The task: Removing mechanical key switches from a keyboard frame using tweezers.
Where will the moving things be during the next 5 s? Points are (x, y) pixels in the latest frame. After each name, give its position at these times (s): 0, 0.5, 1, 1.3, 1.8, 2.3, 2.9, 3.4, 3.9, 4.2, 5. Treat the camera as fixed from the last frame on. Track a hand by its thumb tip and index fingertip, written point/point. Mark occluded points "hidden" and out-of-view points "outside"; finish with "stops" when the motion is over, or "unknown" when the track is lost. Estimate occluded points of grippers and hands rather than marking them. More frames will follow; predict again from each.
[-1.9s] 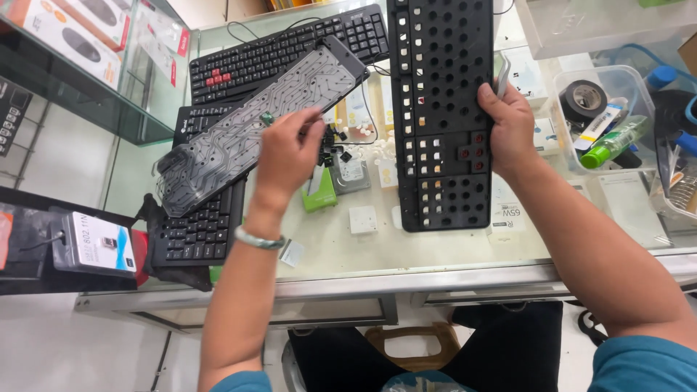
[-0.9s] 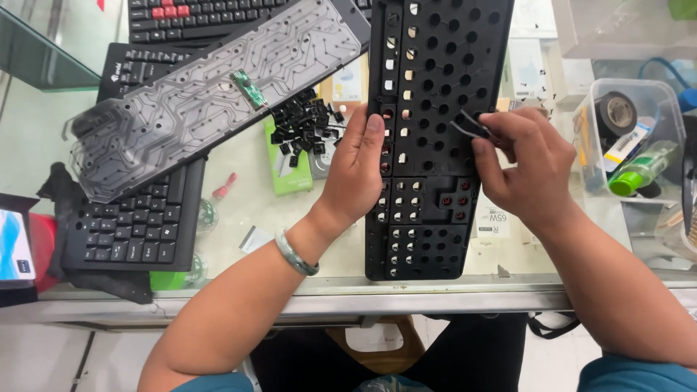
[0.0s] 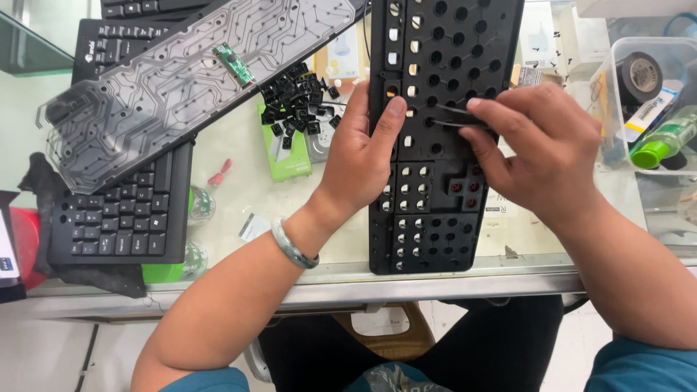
black perforated keyboard frame: (438, 109) (445, 108) (448, 111) (449, 111) (455, 113) (440, 118) (448, 119) (445, 115) (497, 98) (476, 103) (442, 112)
curved metal tweezers: (464, 118) (469, 132) (468, 136) (471, 138) (474, 139) (450, 137) (540, 73) (522, 58) (602, 21) (572, 33) (521, 63)
left hand: (398, 102)/(406, 90) (402, 104)/(409, 87) (407, 111)/(414, 96) (408, 110)/(415, 97) (413, 115)/(417, 99) (405, 112)/(409, 99) (410, 113)/(418, 99) (395, 101)/(422, 99) (391, 110)/(407, 94) (360, 83)/(366, 55) (391, 98)/(408, 89)
right hand: (467, 120)/(475, 106) (466, 138)/(473, 124) (470, 139)/(470, 129) (475, 141)/(475, 131) (474, 141)/(475, 131) (464, 128)/(458, 142) (488, 94)/(523, 78) (498, 79)/(506, 72) (564, 41)/(571, 32) (537, 56)/(545, 47) (497, 76)/(500, 66)

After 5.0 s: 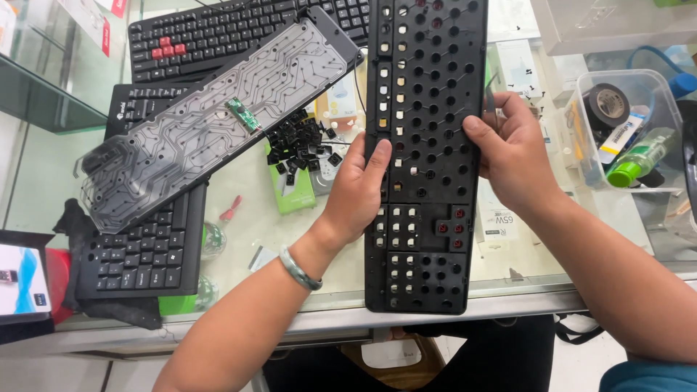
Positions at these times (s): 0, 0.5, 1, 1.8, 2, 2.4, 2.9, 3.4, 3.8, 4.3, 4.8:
black perforated keyboard frame: (425, 148) (427, 153) (433, 152) (431, 153) (424, 155) (421, 158) (425, 157) (436, 155) (436, 155) (437, 157) (424, 160)
curved metal tweezers: (490, 103) (444, 155) (456, 159) (447, 161) (435, 158) (430, 159) (435, 155) (455, 165) (453, 164) (446, 168) (433, 164)
left hand: (378, 139)/(393, 130) (386, 145)/(400, 128) (388, 148)/(400, 129) (391, 148)/(402, 129) (388, 145)/(397, 131) (385, 147)/(396, 134) (387, 146)/(397, 130) (391, 155)/(402, 134) (391, 155)/(403, 135) (392, 157)/(402, 136) (388, 151)/(399, 139)
right hand: (470, 115)/(473, 106) (463, 159)/(454, 142) (477, 152)/(459, 155) (477, 153)/(453, 157) (470, 152)/(442, 159) (466, 150)/(438, 161) (459, 148)/(441, 155) (487, 165)/(459, 162) (485, 161)/(457, 160) (495, 168)/(455, 170) (444, 153)/(441, 168)

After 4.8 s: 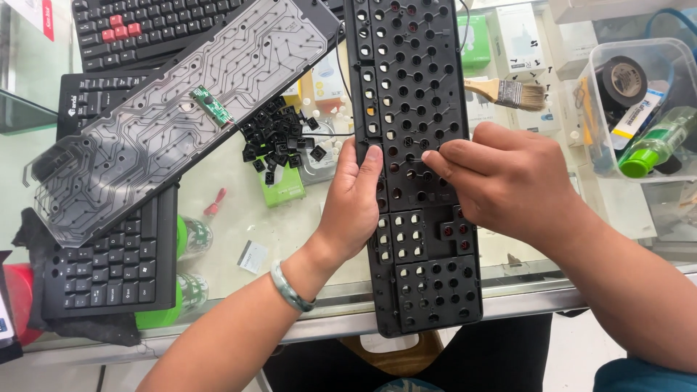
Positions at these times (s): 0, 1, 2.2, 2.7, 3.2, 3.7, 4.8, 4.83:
black perforated keyboard frame: (415, 156) (425, 155) (428, 156) (418, 160) (419, 157) (424, 161) (442, 150) (453, 146)
curved metal tweezers: (425, 162) (443, 167) (440, 168) (425, 161) (436, 157) (431, 166) hidden hidden
left hand: (373, 147)/(386, 131) (377, 156)/(387, 130) (378, 160)/(389, 132) (373, 151)/(384, 131) (373, 150)/(385, 128) (380, 155)/(391, 134) (354, 135)/(396, 128) (352, 136)/(389, 129)
right hand: (437, 150)/(434, 166) (485, 158)/(448, 166) (481, 163)/(447, 165) (449, 157)/(432, 163) (462, 149)/(436, 156) (462, 159)/(443, 165) (487, 96)/(473, 90) (498, 90)/(487, 85)

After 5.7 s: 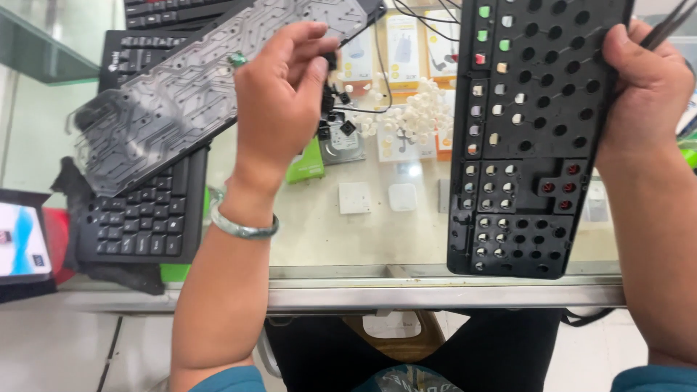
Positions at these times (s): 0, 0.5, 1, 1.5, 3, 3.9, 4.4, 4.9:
black perforated keyboard frame: (531, 111) (501, 119) (448, 134) (454, 146) (459, 150) (446, 154) (445, 153) (441, 151)
curved metal tweezers: (664, 27) (627, 42) (526, 66) (480, 148) (477, 151) (458, 143) (499, 114) (509, 81)
left hand: (323, 65)/(329, 35) (299, 62)/(314, 31) (403, 108)/(419, 87) (410, 139)/(417, 111) (418, 143)/(427, 115) (411, 140)/(417, 111) (408, 138)/(413, 108) (397, 120)/(399, 103)
right hand: (607, 35)/(598, 40) (569, 52)/(565, 61) (524, 82)/(526, 99) (498, 146)/(489, 140) (497, 143)/(487, 148) (480, 131)/(465, 146) (496, 127)/(511, 115) (491, 95)/(478, 102)

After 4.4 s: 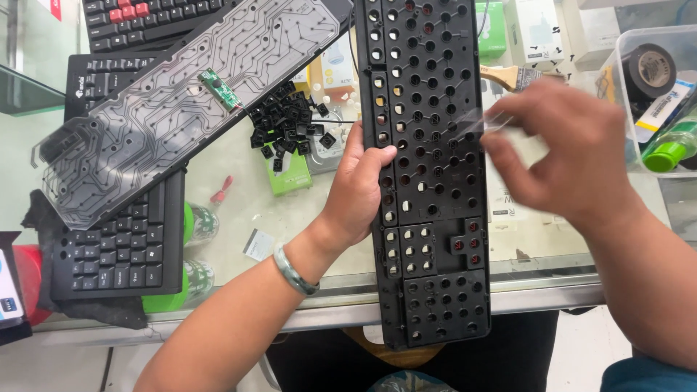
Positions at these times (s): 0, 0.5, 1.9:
black perforated keyboard frame: (427, 163) (423, 161) (479, 142)
curved metal tweezers: (477, 123) (486, 86) (577, 37)
left hand: (389, 150)/(392, 119) (375, 134)/(378, 115) (269, 107)/(302, 59)
right hand: (475, 137)/(490, 123) (469, 102)/(457, 109) (547, 49)/(529, 58)

